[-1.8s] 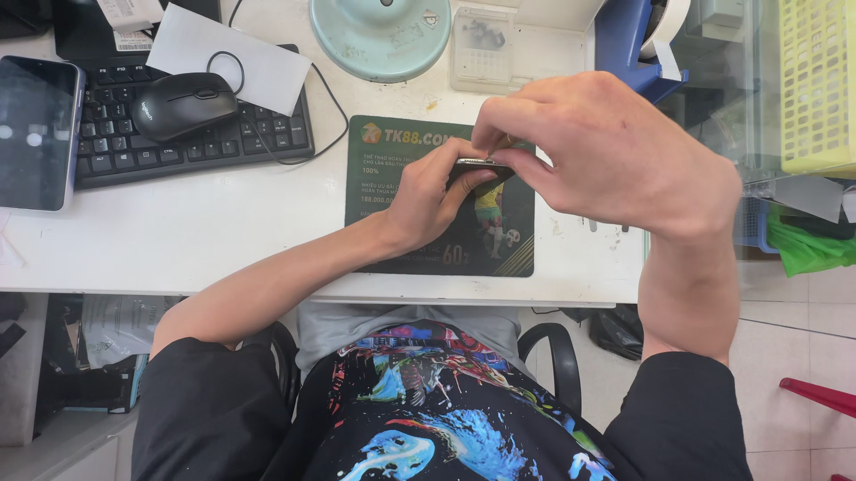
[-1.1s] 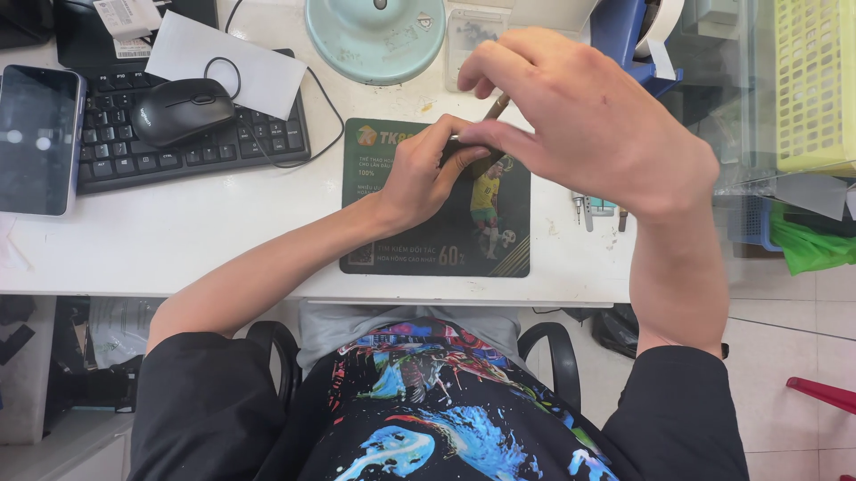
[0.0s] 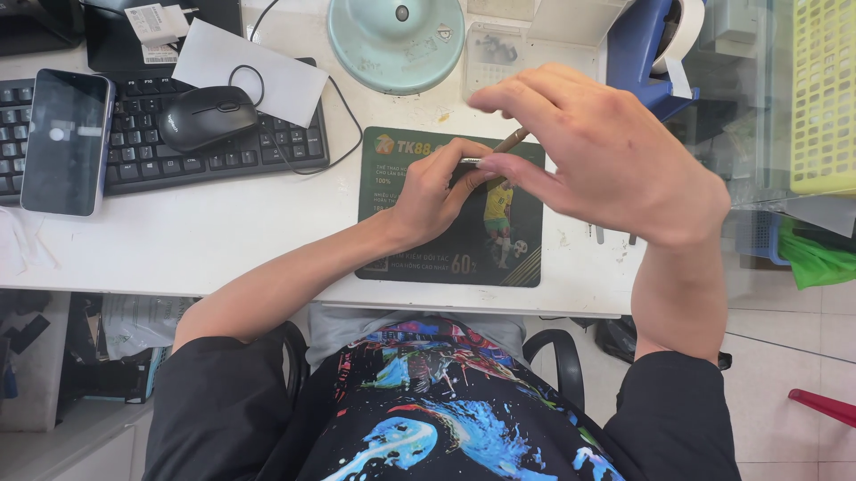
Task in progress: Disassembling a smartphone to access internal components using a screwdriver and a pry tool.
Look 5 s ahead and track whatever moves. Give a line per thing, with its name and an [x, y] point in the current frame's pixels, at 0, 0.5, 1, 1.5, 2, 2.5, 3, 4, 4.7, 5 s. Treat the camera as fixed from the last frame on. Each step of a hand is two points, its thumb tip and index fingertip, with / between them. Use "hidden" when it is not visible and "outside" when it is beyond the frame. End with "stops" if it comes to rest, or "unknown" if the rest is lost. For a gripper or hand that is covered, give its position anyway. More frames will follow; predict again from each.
silver-edged black smartphone: [476, 164] [482, 168] [487, 169] [486, 169] [487, 176] [474, 183] [492, 181] [496, 185] [482, 186] [474, 177]
brass screwdriver with red cap: [511, 140] [517, 137] [515, 148] [532, 147] [535, 160] [496, 185] [601, 61] [574, 164] [638, 146] [639, 147]
left hand: [490, 170]/[488, 158] [489, 172]/[488, 161] [492, 174]/[492, 158] [492, 172]/[496, 164] [492, 186]/[490, 169] [488, 186]/[492, 175] [494, 193]/[493, 173] [492, 185]/[499, 169] [509, 193]/[486, 169] [501, 175]/[470, 150]
right hand: [496, 154]/[485, 111] [501, 144]/[489, 114] [504, 164]/[482, 115] [513, 158]/[488, 107] [541, 162]/[524, 139] [492, 169]/[491, 175] [588, 59]/[599, 80] [576, 182]/[582, 155] [640, 164]/[639, 153] [628, 207]/[612, 189]

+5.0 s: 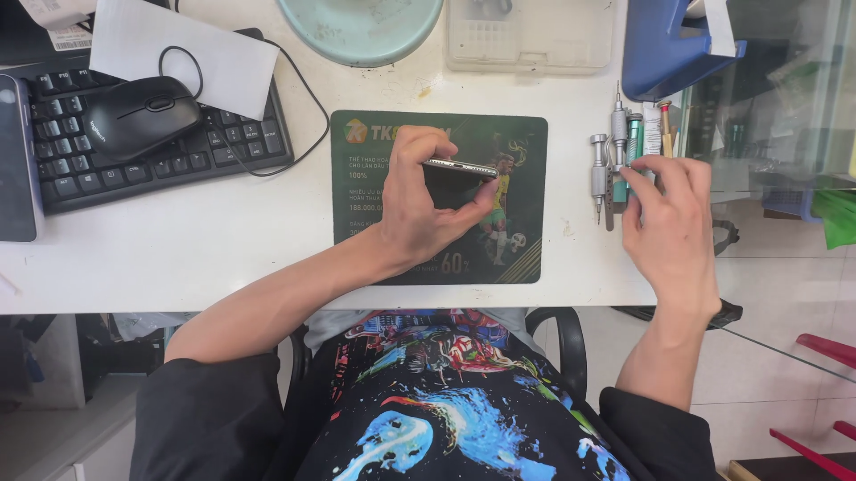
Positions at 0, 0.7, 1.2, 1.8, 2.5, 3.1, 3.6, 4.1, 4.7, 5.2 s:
silver-edged black smartphone: [457, 179] [457, 178] [454, 179] [458, 176] [455, 175] [454, 175] [454, 175] [453, 176] [459, 193] [461, 196]
teal pry tool with metal blade: [619, 195] [623, 197] [661, 176] [617, 179] [462, 210] [453, 210] [454, 208] [450, 214] [472, 226] [478, 219]
silver precision screwdriver: [598, 175] [598, 175] [598, 175] [599, 152] [589, 184] stops
left hand: [491, 172]/[450, 150] [491, 170]/[441, 131] [489, 171]/[442, 134] [487, 167]/[450, 135] [494, 174]/[448, 161] [496, 181]/[450, 164] [492, 178]/[449, 169] [489, 176]/[449, 171] [498, 192]/[455, 184] [496, 194]/[455, 190]
right hand: [642, 191]/[624, 170] [622, 213]/[620, 161] [658, 169]/[652, 159] [611, 161]/[618, 140] [489, 181]/[479, 194] [477, 189]/[466, 202] [481, 180]/[472, 195] [478, 186]/[471, 196] [486, 196]/[487, 213] [486, 191]/[489, 204]

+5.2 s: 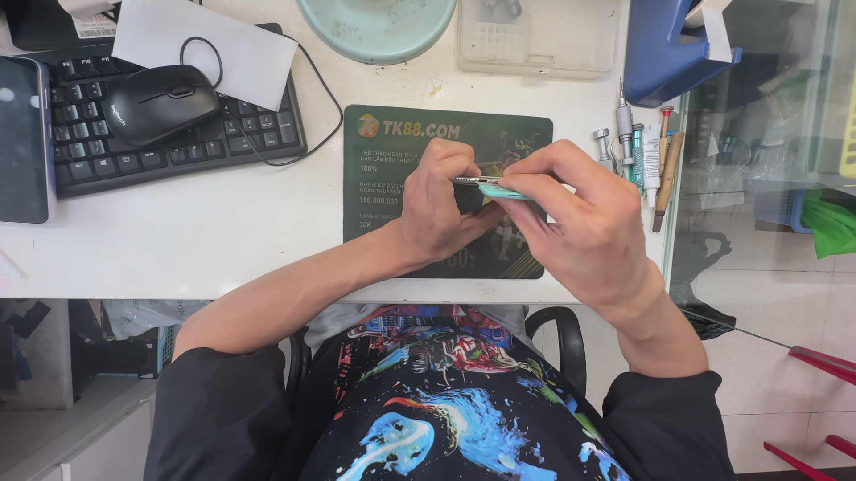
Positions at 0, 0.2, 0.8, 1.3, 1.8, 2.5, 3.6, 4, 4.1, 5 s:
silver-edged black smartphone: [475, 186] [470, 187] [474, 190] [496, 185] [491, 188] [472, 177] [482, 187] [488, 190] [484, 190] [488, 196]
teal pry tool with metal blade: [503, 191] [489, 198] [500, 195] [508, 188] [494, 180] [485, 197] [497, 191] [494, 186] [491, 186] [488, 197]
left hand: [509, 184]/[471, 179] [506, 185]/[470, 177] [507, 186]/[470, 181] [491, 192]/[499, 166] [483, 185]/[486, 177] [508, 185]/[476, 166] [508, 194]/[492, 175] [489, 189]/[496, 179] [488, 191]/[494, 182] [486, 198]/[489, 191]
right hand: [503, 176]/[506, 189] [508, 182]/[500, 195] [499, 178]/[499, 193] [498, 208]/[498, 146] [523, 199]/[499, 151] [502, 177]/[494, 186] [501, 184]/[496, 172] [529, 187]/[509, 143] [513, 196]/[496, 151] [500, 204]/[499, 127]

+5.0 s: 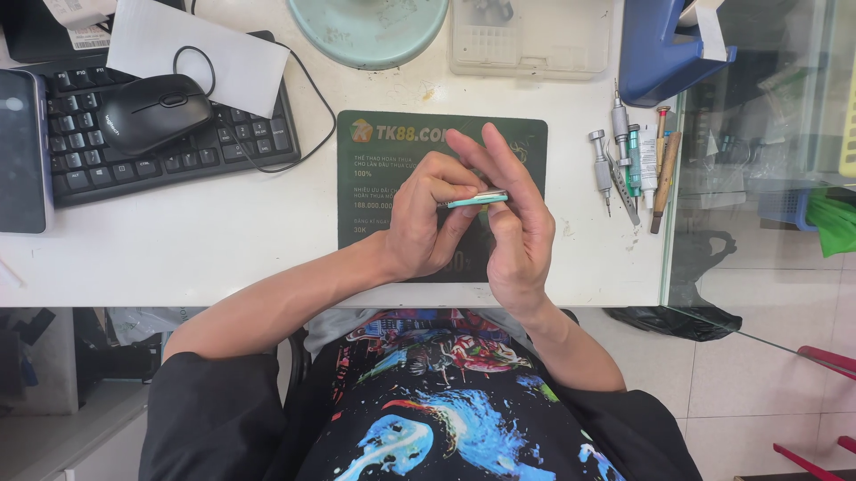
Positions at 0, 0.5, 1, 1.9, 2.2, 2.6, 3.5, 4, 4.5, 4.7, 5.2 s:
teal pry tool with metal blade: [477, 200] [481, 199] [480, 199] [488, 212] [477, 188] [473, 184] [486, 185] [478, 176] [478, 186] [481, 184] [510, 182]
left hand: [475, 201]/[478, 194] [475, 205]/[479, 197] [477, 206]/[478, 198] [481, 211]/[478, 205] [470, 195]/[473, 191] [469, 194]/[470, 188] [474, 192]/[470, 194] [471, 183]/[465, 185] [475, 186]/[467, 185] [475, 185]/[472, 182] [509, 181]/[507, 183]
right hand: [490, 207]/[486, 131] [490, 208]/[498, 129] [500, 206]/[498, 130] [488, 187]/[458, 136] [514, 198]/[487, 133] [508, 199]/[485, 129] [505, 196]/[484, 134] [492, 188]/[473, 133] [491, 185]/[471, 131] [505, 187]/[478, 122] [519, 182]/[497, 114]

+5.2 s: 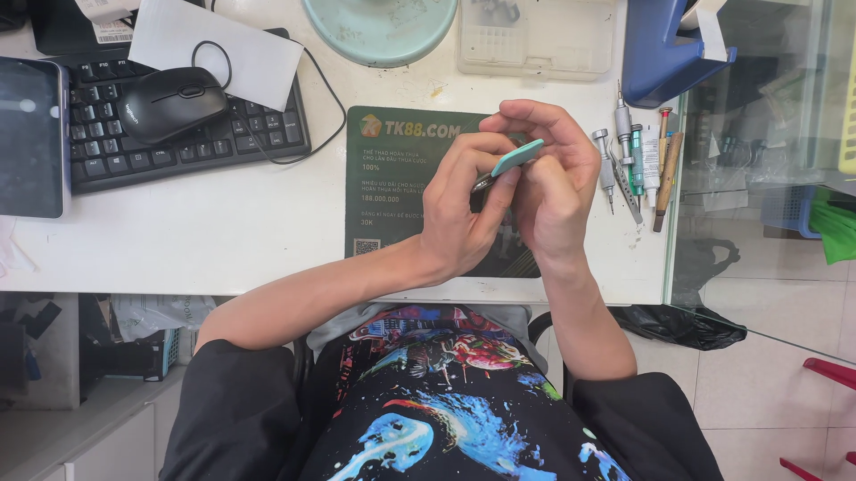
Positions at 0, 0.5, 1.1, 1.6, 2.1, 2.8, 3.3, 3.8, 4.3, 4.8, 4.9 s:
silver-edged black smartphone: [495, 180] [498, 183] [498, 170] [491, 160] [493, 165] [485, 169] [482, 174] [478, 161] [468, 154] [485, 220] [489, 220]
teal pry tool with metal blade: [516, 158] [421, 69] [440, 90] stops
left hand: [513, 171]/[511, 173] [409, 77]/[401, 91] [489, 211]/[510, 96] [500, 215]/[513, 120] [496, 208]/[509, 121] [486, 192]/[498, 120] [475, 191]/[497, 114] [471, 192]/[497, 121] [463, 183]/[483, 112] [480, 285]/[510, 293] [481, 286]/[515, 301]
right hand: [523, 174]/[501, 109] [531, 173]/[502, 103] [524, 153]/[487, 67] [505, 178]/[486, 55] [499, 193]/[496, 73] [477, 189]/[480, 116] [466, 198]/[478, 107] [458, 195]/[492, 122] [464, 200]/[463, 122] [485, 241]/[459, 226] [487, 250]/[468, 209]

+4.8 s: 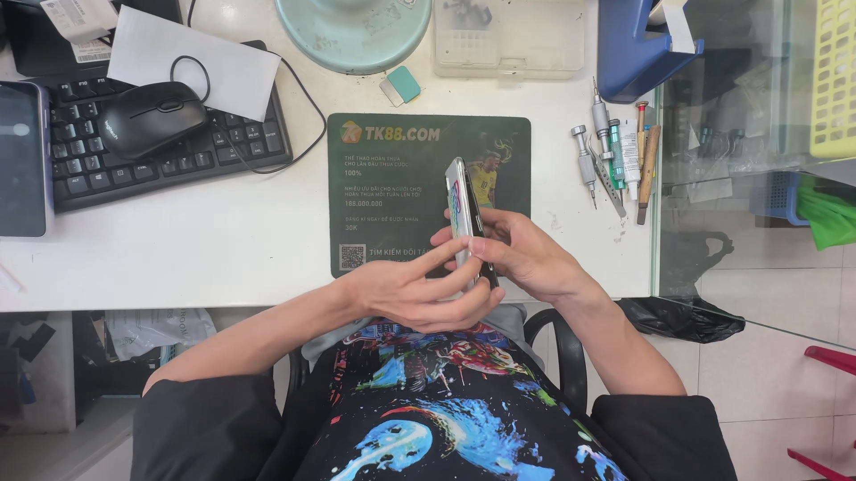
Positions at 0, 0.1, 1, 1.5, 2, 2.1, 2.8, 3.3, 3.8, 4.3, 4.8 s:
silver-edged black smartphone: [468, 218] [472, 218] [458, 206] [458, 204] [459, 201] [461, 201] [458, 219] [462, 219] [467, 197] [473, 183] [470, 192]
left hand: [464, 283]/[495, 289] [466, 283]/[500, 297] [462, 204]/[463, 130] [459, 204]/[463, 128] [469, 244]/[472, 135] [470, 246]/[474, 137] [473, 268]/[477, 183] [469, 263]/[478, 181] [454, 237]/[471, 152] [455, 220]/[461, 132] [476, 235]/[464, 145]
right hand: [469, 239]/[445, 226] [471, 247]/[453, 208] [465, 249]/[467, 182] [459, 252]/[466, 178] [443, 267]/[470, 179] [444, 263]/[473, 178] [454, 260]/[474, 188] [462, 260]/[478, 186] [482, 234]/[479, 175] [493, 198]/[486, 178] [472, 201]/[476, 167]

